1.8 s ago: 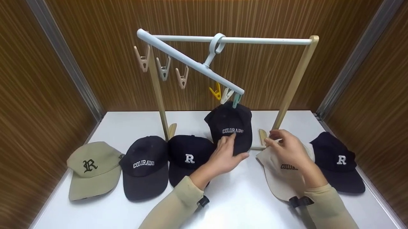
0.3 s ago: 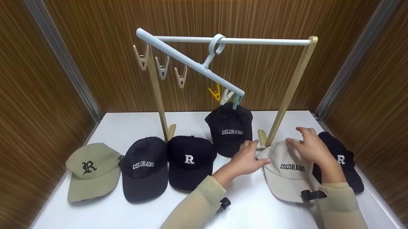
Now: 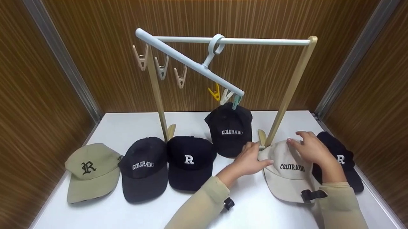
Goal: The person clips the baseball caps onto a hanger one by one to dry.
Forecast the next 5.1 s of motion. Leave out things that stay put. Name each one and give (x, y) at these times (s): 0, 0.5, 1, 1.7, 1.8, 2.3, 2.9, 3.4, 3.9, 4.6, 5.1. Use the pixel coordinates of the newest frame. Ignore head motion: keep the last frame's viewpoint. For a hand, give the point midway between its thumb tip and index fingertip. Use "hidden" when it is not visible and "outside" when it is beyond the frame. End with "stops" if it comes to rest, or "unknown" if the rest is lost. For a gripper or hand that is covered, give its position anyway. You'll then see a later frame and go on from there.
cream COLORADO baseball cap: (288, 170) (288, 171) (288, 171) (286, 167) (286, 167) (284, 168) (280, 170) (278, 170) (275, 171) (270, 171) (266, 172)
left hand: (269, 150) (270, 152) (269, 153) (267, 150) (267, 150) (269, 150) (269, 149) (268, 151) (266, 150) (263, 150) (260, 149)
right hand: (295, 135) (296, 137) (296, 139) (288, 137) (287, 137) (284, 138) (280, 140) (278, 140) (275, 141) (275, 143) (274, 146)

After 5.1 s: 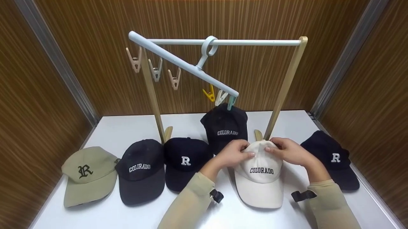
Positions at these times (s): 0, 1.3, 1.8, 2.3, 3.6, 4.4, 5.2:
cream COLORADO baseball cap: (259, 174) (247, 172) (240, 169) (236, 163) (225, 153) (220, 149) (216, 146)
left hand: (256, 152) (242, 151) (237, 149) (232, 143) (225, 128) (218, 124) (212, 121)
right hand: (269, 149) (259, 146) (253, 143) (248, 137) (243, 128) (236, 123) (231, 120)

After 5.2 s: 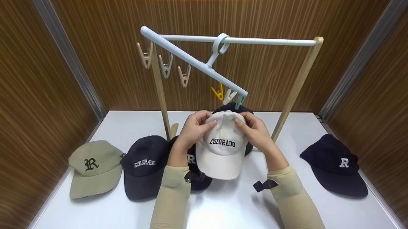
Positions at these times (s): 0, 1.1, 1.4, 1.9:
right hand: (238, 119) (236, 117) (235, 112) (235, 101)

